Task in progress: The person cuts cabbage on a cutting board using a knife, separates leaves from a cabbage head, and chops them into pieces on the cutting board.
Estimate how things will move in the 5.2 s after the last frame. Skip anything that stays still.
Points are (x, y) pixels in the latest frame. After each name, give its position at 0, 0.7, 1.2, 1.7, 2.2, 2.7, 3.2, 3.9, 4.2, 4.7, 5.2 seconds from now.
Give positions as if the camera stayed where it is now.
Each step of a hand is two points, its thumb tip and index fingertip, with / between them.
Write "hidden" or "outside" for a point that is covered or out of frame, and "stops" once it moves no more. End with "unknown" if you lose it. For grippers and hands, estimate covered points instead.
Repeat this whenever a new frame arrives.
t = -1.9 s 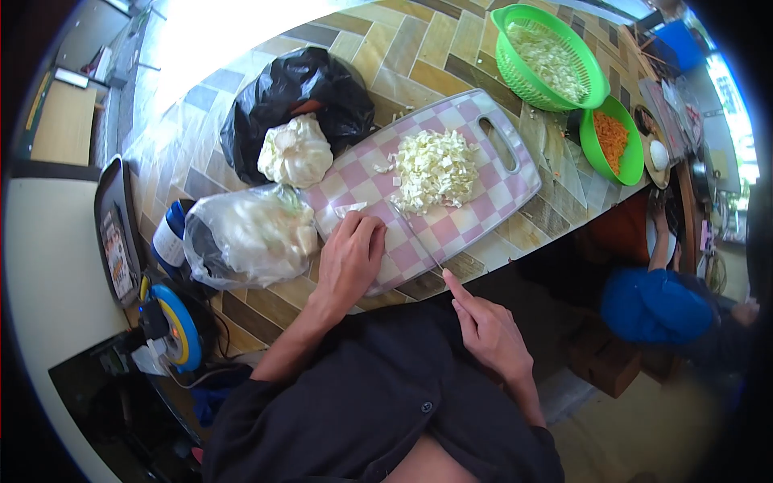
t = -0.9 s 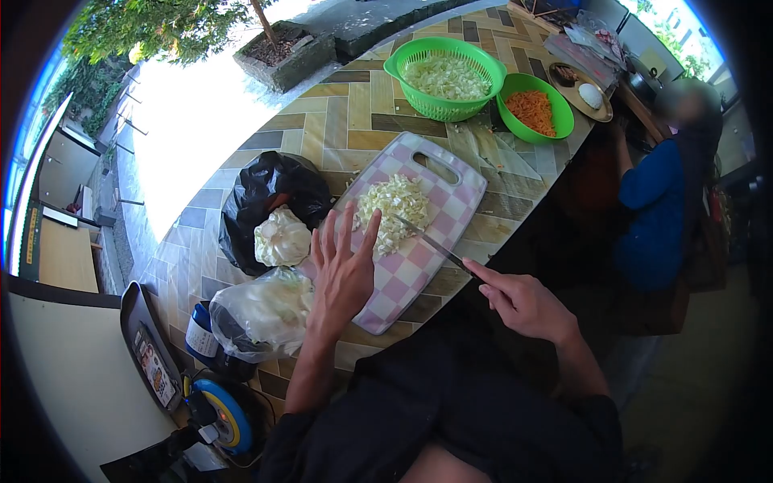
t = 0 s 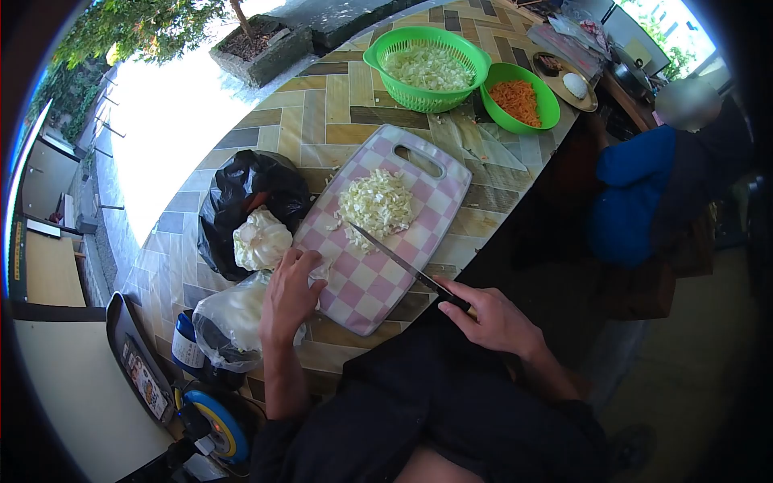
kitchen knife: (411, 268) (399, 281) (400, 262) (397, 265) (404, 262) (395, 273) (404, 272) (395, 273) (394, 272) (381, 276) (389, 280)
small cabbage strip: (319, 270) (319, 258) (334, 258) (339, 264) (341, 264) (343, 265) (342, 267) stops
left hand: (323, 283)/(318, 259) (316, 265)/(311, 255) (335, 268)/(331, 253) (343, 274)/(337, 249) (356, 285)/(340, 264) (367, 294)/(344, 271) (363, 297)/(343, 274) (344, 279)/(350, 262) (355, 274)/(350, 256) (350, 279)/(351, 264) (350, 279)/(351, 268)
right hand: (444, 308)/(436, 275) (438, 312)/(425, 288) (433, 292)/(422, 267) (435, 291)/(420, 267) (450, 287)/(424, 258) (444, 289)/(410, 268) (461, 286)/(424, 271) (448, 304)/(420, 274) (441, 312)/(416, 276) (423, 316)/(399, 284) (432, 318)/(406, 287)

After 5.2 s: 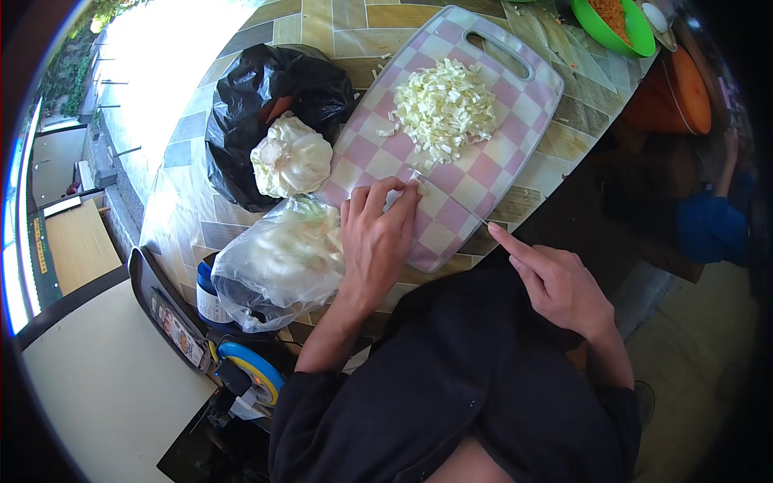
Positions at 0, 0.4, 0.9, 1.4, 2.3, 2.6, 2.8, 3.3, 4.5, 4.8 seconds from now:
left hand: (413, 203)/(414, 188) (411, 202)/(414, 186) (410, 201)/(414, 186) (412, 202)/(414, 188) (409, 199)/(411, 188) (409, 199)/(408, 191) (414, 208)/(410, 201) (407, 206)/(408, 198) (399, 205)/(404, 193) (402, 200)/(396, 198)
right hand: (518, 264)/(493, 223) (527, 268)/(501, 227) (519, 261)/(497, 218) (502, 259)/(477, 218) (509, 256)/(484, 218) (528, 262)/(503, 221) (531, 267)/(505, 225) (530, 268)/(502, 228) (518, 265)/(490, 225) (509, 260)/(480, 223)

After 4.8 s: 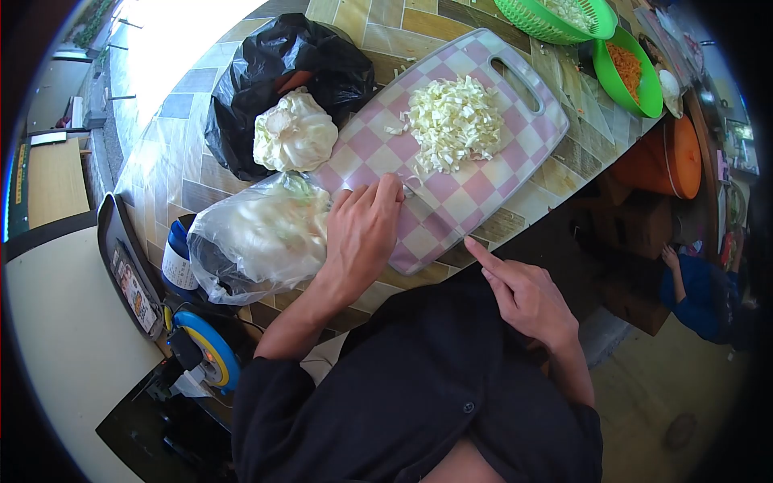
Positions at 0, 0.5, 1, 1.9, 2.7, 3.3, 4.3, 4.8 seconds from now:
kitchen knife: (452, 226) (465, 206) (454, 216) (449, 179) (479, 151) (453, 66) (453, 1) (452, 32)
cabbage head: (295, 132) (295, 132) (295, 132) (295, 132) (299, 124) (285, 129) (336, 148) (345, 154)
left hand: (397, 198)/(392, 195) (402, 191)/(400, 190) (357, 170)/(356, 151) (357, 238)/(356, 220) (334, 99)/(262, 93) (325, 144)/(228, 103) (285, 182)/(344, 47) (306, 208)/(331, 45)
right hand: (488, 276)/(468, 235) (499, 267)/(487, 222) (497, 269)/(481, 230) (474, 239)/(474, 209) (499, 222)/(483, 216) (467, 178)/(488, 191) (390, 125)/(453, 122) (390, 130)/(430, 135)

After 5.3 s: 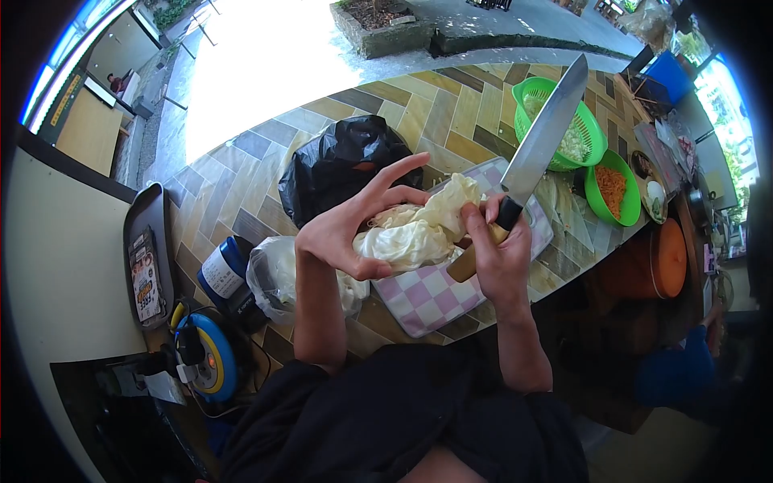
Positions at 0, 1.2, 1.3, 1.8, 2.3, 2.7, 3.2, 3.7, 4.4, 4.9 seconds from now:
kitchen knife: (527, 169) (524, 189) (533, 196) (530, 187) (525, 198) (529, 193) (512, 194) (485, 192) (475, 202) (482, 204)
cabbage head: (402, 239) (417, 202) (417, 204) (415, 204) (410, 206) (411, 213) (405, 219) (401, 228) (391, 234) (392, 238)
cabbage leaf: (452, 203) (467, 214) (470, 216) (466, 215) (461, 225) (463, 227) (456, 235) (453, 232) (438, 247) (440, 248)
left hand: (387, 276)/(421, 158) (444, 236)/(421, 174) (442, 238)/(420, 176) (442, 232)/(416, 171) (440, 233)/(408, 172) (439, 244)/(414, 186) (427, 244)/(403, 190) (421, 249)/(399, 204) (411, 256)/(388, 210) (412, 261)/(390, 212)
right hand: (465, 208)/(484, 218) (448, 229)/(469, 229) (452, 225)/(469, 225) (447, 212)/(464, 211) (438, 228)/(465, 215) (447, 232)/(465, 223) (434, 243)/(453, 225) (436, 241)/(455, 219) (415, 269)/(434, 238) (417, 264)/(433, 239)

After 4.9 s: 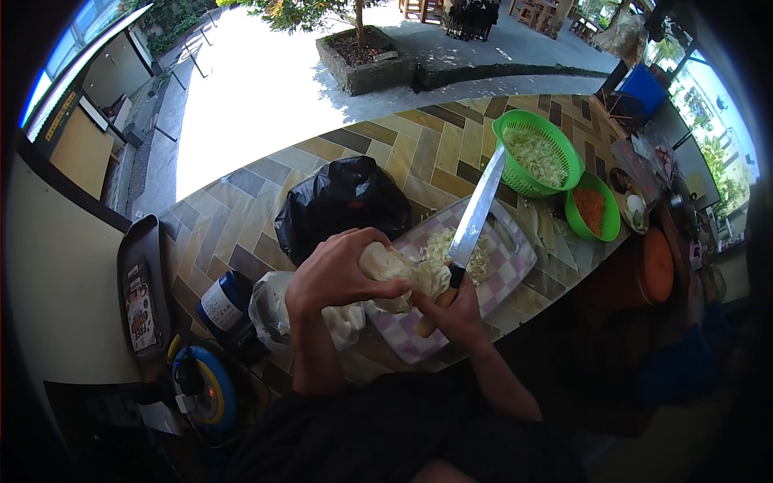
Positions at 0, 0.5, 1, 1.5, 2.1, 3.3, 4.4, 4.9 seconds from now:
kitchen knife: (467, 235) (479, 232) (495, 223) (493, 214) (490, 208) (501, 212) (497, 234) (491, 232)
cabbage head: (386, 270) (392, 268) (407, 263) (410, 258) (408, 259) (393, 260) (346, 217) (341, 235)
cabbage leaf: (431, 278) (435, 273) (446, 260) (450, 248) (438, 238) (460, 239) (467, 273) (462, 278)
left hand: (407, 290)/(383, 247) (412, 284)/(389, 244) (427, 279)/(405, 243) (433, 277)/(415, 245) (424, 263)/(404, 238) (406, 266)/(389, 239) (362, 232)/(340, 195) (352, 269)/(331, 208)
right hand: (411, 293)/(424, 270) (417, 289)/(431, 265) (431, 280)/(444, 261) (435, 268)/(450, 253) (433, 254)/(452, 248) (462, 249)/(480, 243) (471, 290)/(484, 283) (464, 287)/(481, 278)

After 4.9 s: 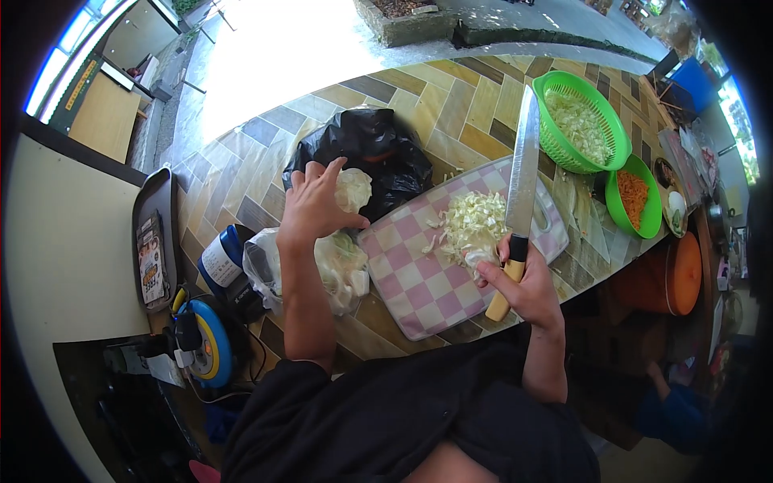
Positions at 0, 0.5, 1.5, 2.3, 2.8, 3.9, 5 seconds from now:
kitchen knife: (521, 205) (519, 206) (508, 201) (536, 242) (509, 266) (475, 274) (483, 262)
cabbage head: (349, 191) (347, 172) (363, 184) stops
cabbage leaf: (479, 256) (478, 262) (455, 256) (406, 207) (417, 223) (418, 239) (426, 241)
left hand: (360, 229)/(341, 160) (368, 199)/(331, 146) (452, 256)/(449, 234) (416, 217)/(417, 197) (424, 231)/(419, 209) (422, 243)/(419, 226) (429, 245)/(425, 228)
right hand: (481, 267)/(501, 258) (480, 267)/(498, 258) (463, 270)/(486, 263) (524, 285)/(524, 297) (521, 304)/(521, 299) (497, 308)/(503, 303) (503, 299)/(507, 287)

